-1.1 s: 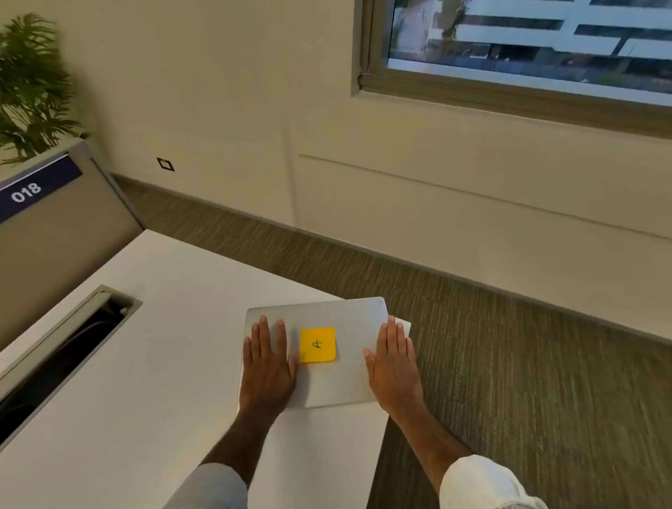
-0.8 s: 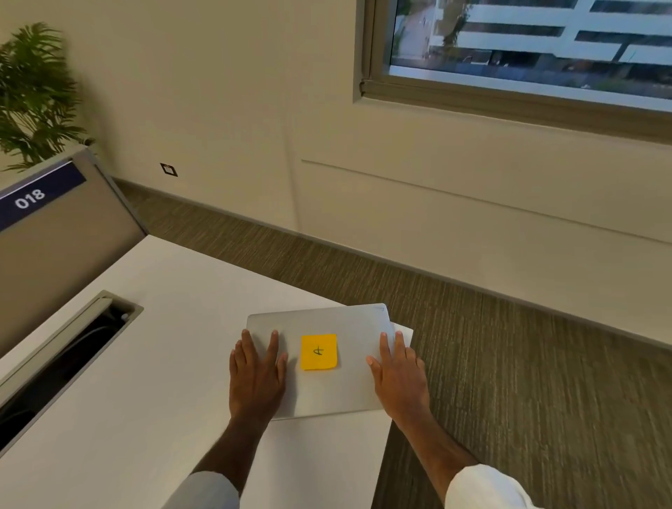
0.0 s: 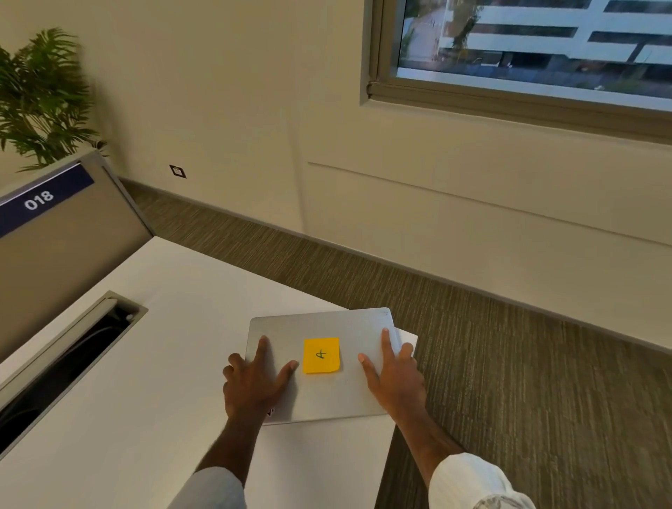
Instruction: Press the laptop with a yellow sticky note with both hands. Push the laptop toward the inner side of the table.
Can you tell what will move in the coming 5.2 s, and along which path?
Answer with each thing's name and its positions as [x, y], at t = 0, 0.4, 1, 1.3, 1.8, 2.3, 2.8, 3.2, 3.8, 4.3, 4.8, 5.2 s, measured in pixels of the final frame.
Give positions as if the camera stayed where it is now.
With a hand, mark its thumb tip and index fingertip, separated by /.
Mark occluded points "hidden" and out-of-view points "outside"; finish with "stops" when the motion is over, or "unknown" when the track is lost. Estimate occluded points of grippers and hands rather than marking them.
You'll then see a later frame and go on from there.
silver laptop with yellow sticky note: [322, 363] [323, 362] [306, 377] [275, 388] [184, 429] [68, 507] outside outside outside stops
left hand: [295, 362]/[262, 343] [296, 362]/[261, 331] [278, 378]/[239, 344] [244, 394]/[202, 357] [146, 445]/[88, 408] outside outside outside outside outside outside outside
right hand: [362, 356]/[389, 329] [364, 354]/[392, 328] [351, 365]/[380, 336] [323, 372]/[353, 338] [241, 398]/[275, 352] [136, 459]/[180, 390] outside/[81, 464] outside outside outside outside outside

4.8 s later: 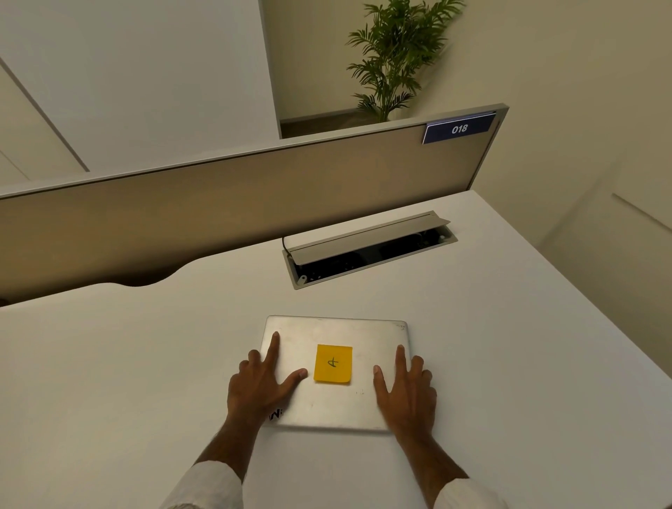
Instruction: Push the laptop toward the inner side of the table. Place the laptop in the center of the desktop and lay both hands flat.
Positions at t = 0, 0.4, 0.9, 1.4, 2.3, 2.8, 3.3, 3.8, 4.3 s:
silver laptop with yellow sticky note: [334, 370] [334, 371] [334, 371] [336, 374] [292, 372] [279, 389] stops
left hand: [303, 368]/[273, 330] [308, 369]/[269, 331] [310, 362]/[271, 338] [303, 355]/[268, 336] [247, 368]/[206, 344] [245, 395]/[198, 369] [243, 394]/[200, 366] [239, 394]/[196, 371] [249, 379]/[234, 354]
right hand: [379, 371]/[403, 357] [379, 370]/[409, 353] [372, 368]/[407, 352] [372, 370]/[408, 351] [327, 352]/[357, 313] [312, 366]/[342, 330] [313, 367]/[342, 334] [313, 368]/[342, 334] [284, 362]/[289, 335]

